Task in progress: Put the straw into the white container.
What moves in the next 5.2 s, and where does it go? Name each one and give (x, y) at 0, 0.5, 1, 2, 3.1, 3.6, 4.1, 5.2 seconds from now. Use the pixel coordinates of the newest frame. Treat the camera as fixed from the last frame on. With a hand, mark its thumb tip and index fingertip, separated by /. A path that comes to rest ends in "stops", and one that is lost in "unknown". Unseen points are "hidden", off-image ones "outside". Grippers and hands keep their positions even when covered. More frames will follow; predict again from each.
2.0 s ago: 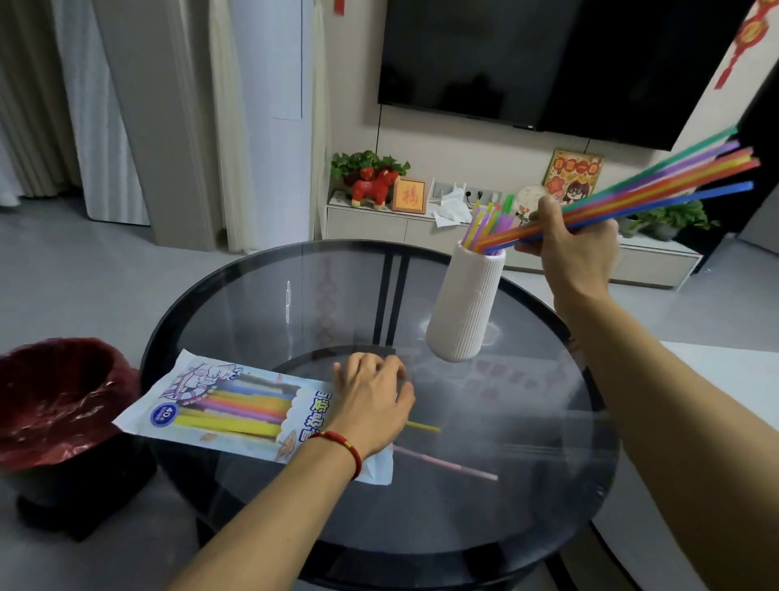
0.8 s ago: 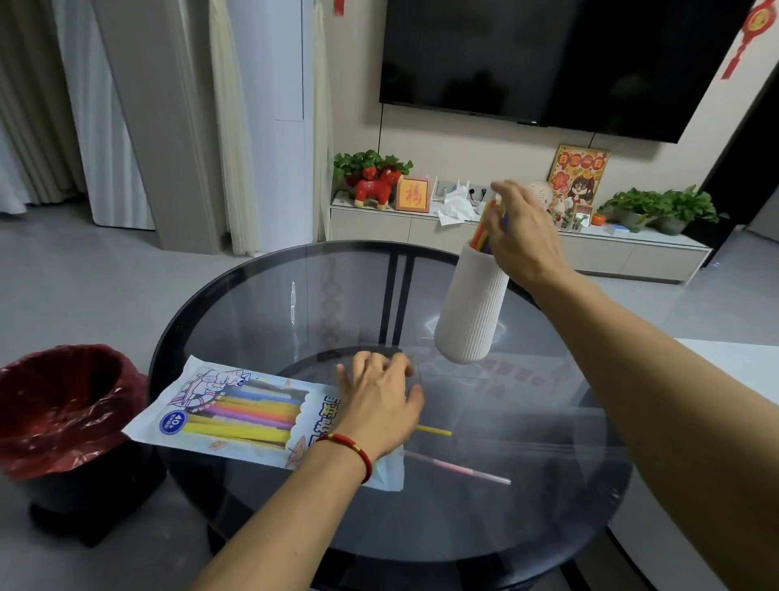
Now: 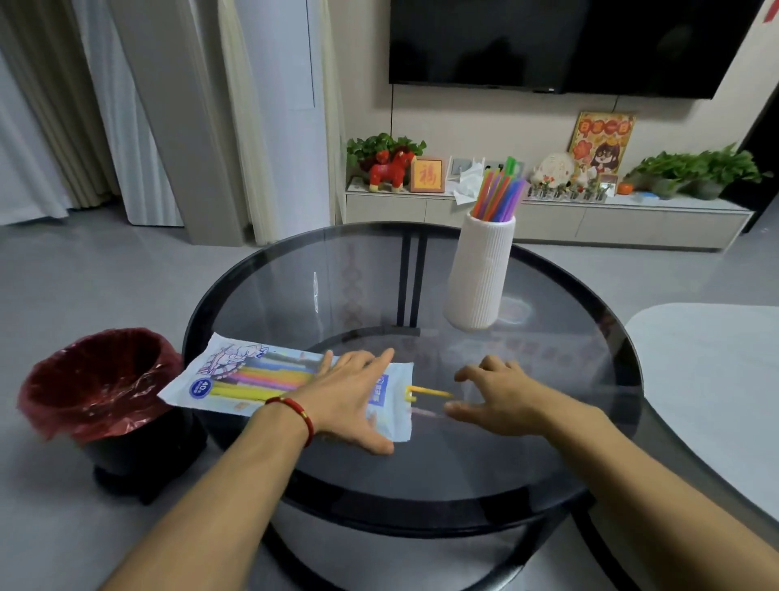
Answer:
light blue plastic straw wrapper: (290, 385) (311, 360) (316, 313) (288, 388) (302, 396) (292, 392) stops
bunch of yellow and orange straws: hidden (450, 378) (438, 394) (445, 374) (499, 356) (575, 292) (527, 301) (575, 125)
left hand: (391, 446)/(389, 345) (383, 406)/(429, 333) (380, 378)/(441, 322) (386, 421)/(399, 333) (437, 379)/(432, 364) (426, 402)/(417, 373) (427, 405)/(420, 381) (422, 366)/(427, 349)
right hand: (444, 406)/(456, 374) (469, 389)/(468, 370) (430, 377)/(411, 381) (497, 370)/(491, 365) (437, 349)/(426, 371) (533, 299)/(518, 324) (498, 330)/(499, 355) (509, 178)/(502, 204)

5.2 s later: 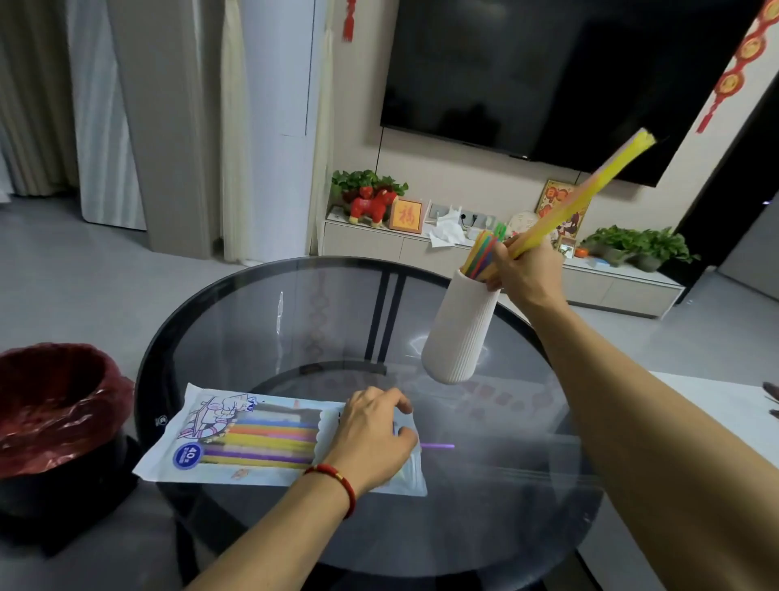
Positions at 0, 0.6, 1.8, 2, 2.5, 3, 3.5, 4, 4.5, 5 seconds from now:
light blue plastic straw wrapper: (285, 440) (285, 440) (286, 441) (308, 429) (321, 373) (310, 330) (299, 404) (279, 428) (275, 434) (275, 434)
bunch of yellow and orange straws: (567, 207) (511, 222) (496, 261) (496, 261) (496, 261) hidden hidden hidden hidden hidden
bunch of purple, yellow and blue straws: (268, 444) (268, 444) (268, 444) (292, 440) (321, 392) (440, 453) (461, 445) (486, 453) (512, 399) (537, 376)
left hand: (404, 421)/(409, 403) (404, 416)/(406, 395) (372, 490)/(393, 385) (377, 485)/(403, 405) (377, 455)/(427, 378) (362, 422)/(429, 348) (333, 453)/(396, 376) (401, 503)/(423, 402) (480, 425)/(461, 437) (413, 454)/(420, 424)
right hand: (502, 243)/(494, 267) (485, 217)/(519, 197) (459, 417)/(446, 399) (464, 423)/(443, 413) (424, 425)/(399, 428) (425, 421)/(406, 429) (462, 431)/(459, 435) (551, 434)/(538, 424) (528, 398)/(523, 368) (493, 366)/(483, 388)

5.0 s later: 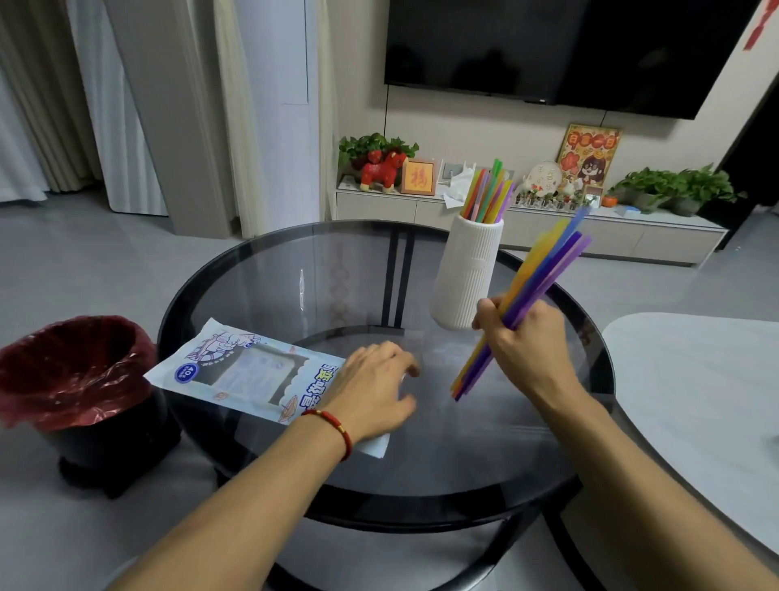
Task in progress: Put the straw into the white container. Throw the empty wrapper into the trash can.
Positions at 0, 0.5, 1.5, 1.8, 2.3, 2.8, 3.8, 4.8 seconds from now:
light blue plastic straw wrapper: (274, 383) (274, 383) (274, 383) (274, 383) (274, 383) (274, 383) (267, 383) (58, 368)
bunch of purple, yellow and blue straws: (521, 302) (511, 320) (584, 129) (528, 132) (500, 166) (476, 203) (494, 198) hidden
left hand: (412, 392)/(419, 366) (415, 396)/(414, 366) (400, 316)/(402, 308) (401, 314)/(400, 303) (402, 313)/(393, 292) (402, 314)/(394, 293) (316, 416)/(294, 452) outside
right hand: (487, 304)/(478, 326) (465, 340)/(468, 358) (518, 172)/(515, 187) (485, 187)/(495, 194) (484, 159)/(501, 175) (479, 166)/(483, 151) (360, 382)/(367, 378) (110, 402)/(96, 417)

